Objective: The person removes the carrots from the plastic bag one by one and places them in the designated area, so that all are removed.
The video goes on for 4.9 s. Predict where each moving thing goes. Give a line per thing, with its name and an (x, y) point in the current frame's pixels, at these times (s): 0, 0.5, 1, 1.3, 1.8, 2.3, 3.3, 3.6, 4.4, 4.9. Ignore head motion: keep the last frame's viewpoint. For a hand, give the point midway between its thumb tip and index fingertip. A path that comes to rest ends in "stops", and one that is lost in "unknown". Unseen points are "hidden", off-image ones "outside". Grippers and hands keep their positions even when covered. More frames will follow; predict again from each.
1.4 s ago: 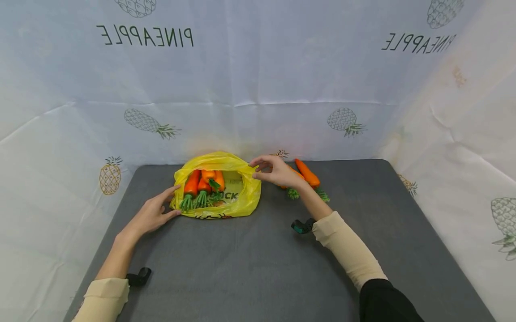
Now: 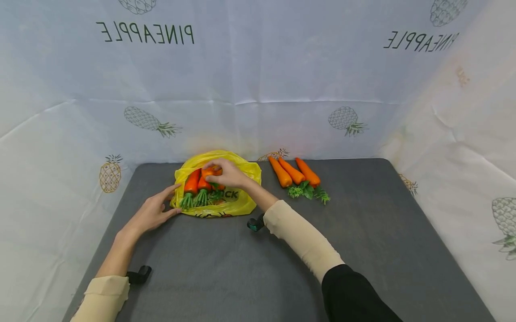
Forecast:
orange carrot with dark green leaves: (208, 174) (208, 173) (208, 172) (209, 171) (209, 173) (213, 175) (233, 171) (247, 163) (288, 148) (308, 149)
right hand: (201, 175) (198, 174) (199, 174) (202, 172) (208, 173) (213, 176) (234, 174) (250, 166) (292, 152) (314, 152)

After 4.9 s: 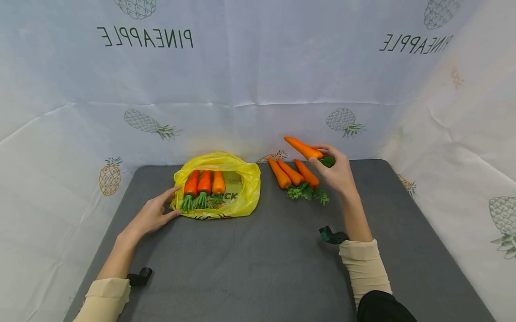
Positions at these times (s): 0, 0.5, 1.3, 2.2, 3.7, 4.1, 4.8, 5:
orange carrot with dark green leaves: (306, 150) (317, 158) (318, 170) stops
right hand: (312, 153) (324, 160) (324, 172) (323, 177) (319, 161) (315, 159) (295, 159) (289, 161)

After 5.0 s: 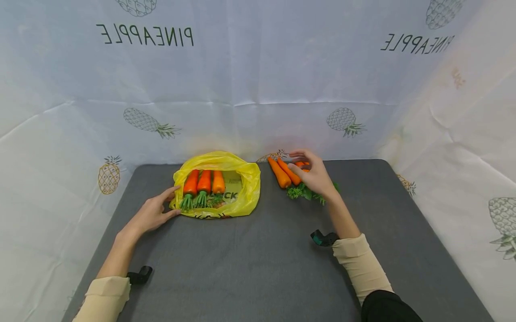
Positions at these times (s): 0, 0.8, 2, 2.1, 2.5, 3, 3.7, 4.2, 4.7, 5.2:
right hand: (289, 160) (260, 166) (221, 177) (218, 178) (212, 181) (208, 185) (208, 189) (213, 192) (216, 194) (219, 199)

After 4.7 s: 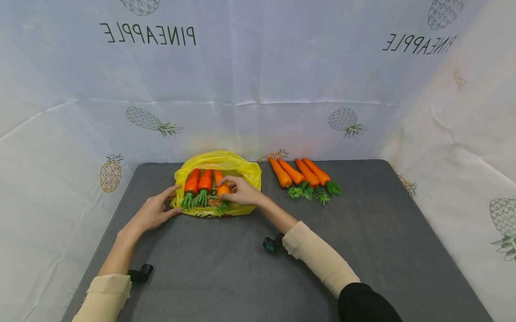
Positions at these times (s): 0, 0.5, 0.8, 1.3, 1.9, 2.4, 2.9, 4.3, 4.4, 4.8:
orange carrot with frilly leaves: (222, 184) (223, 187) (221, 188) (233, 182) (264, 167) (288, 160) (308, 157) (332, 170) stops
right hand: (216, 193) (220, 198) (220, 200) (234, 195) (269, 179) (294, 171) (313, 166) (340, 174) stops

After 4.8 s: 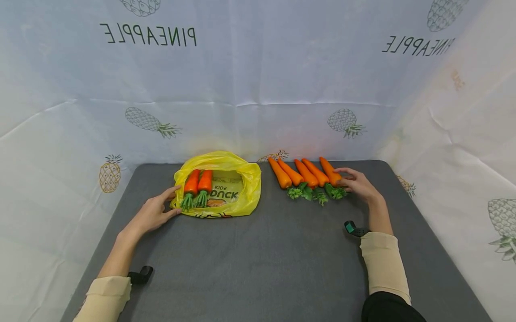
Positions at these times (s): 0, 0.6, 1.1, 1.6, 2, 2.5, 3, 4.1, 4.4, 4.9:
right hand: (337, 176) (336, 178) (338, 177) (339, 172) (338, 170) (324, 170) (303, 167) (258, 165) (248, 167) (231, 174)

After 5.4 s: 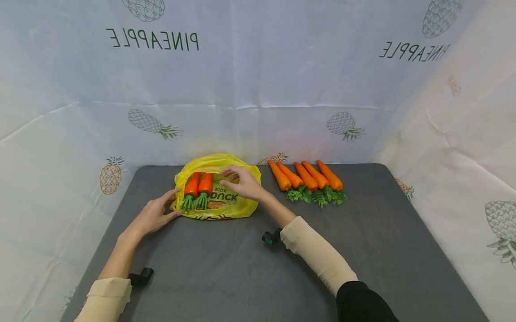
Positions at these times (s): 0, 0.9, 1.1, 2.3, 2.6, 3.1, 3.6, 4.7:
red-orange carrot with green stalks: (206, 184) (205, 185) (205, 184) (211, 186) (213, 185) (215, 187) (220, 191) (266, 185)
right hand: (217, 180) (198, 189) (197, 189) (202, 193) (204, 190) (206, 192) (214, 201) (262, 193)

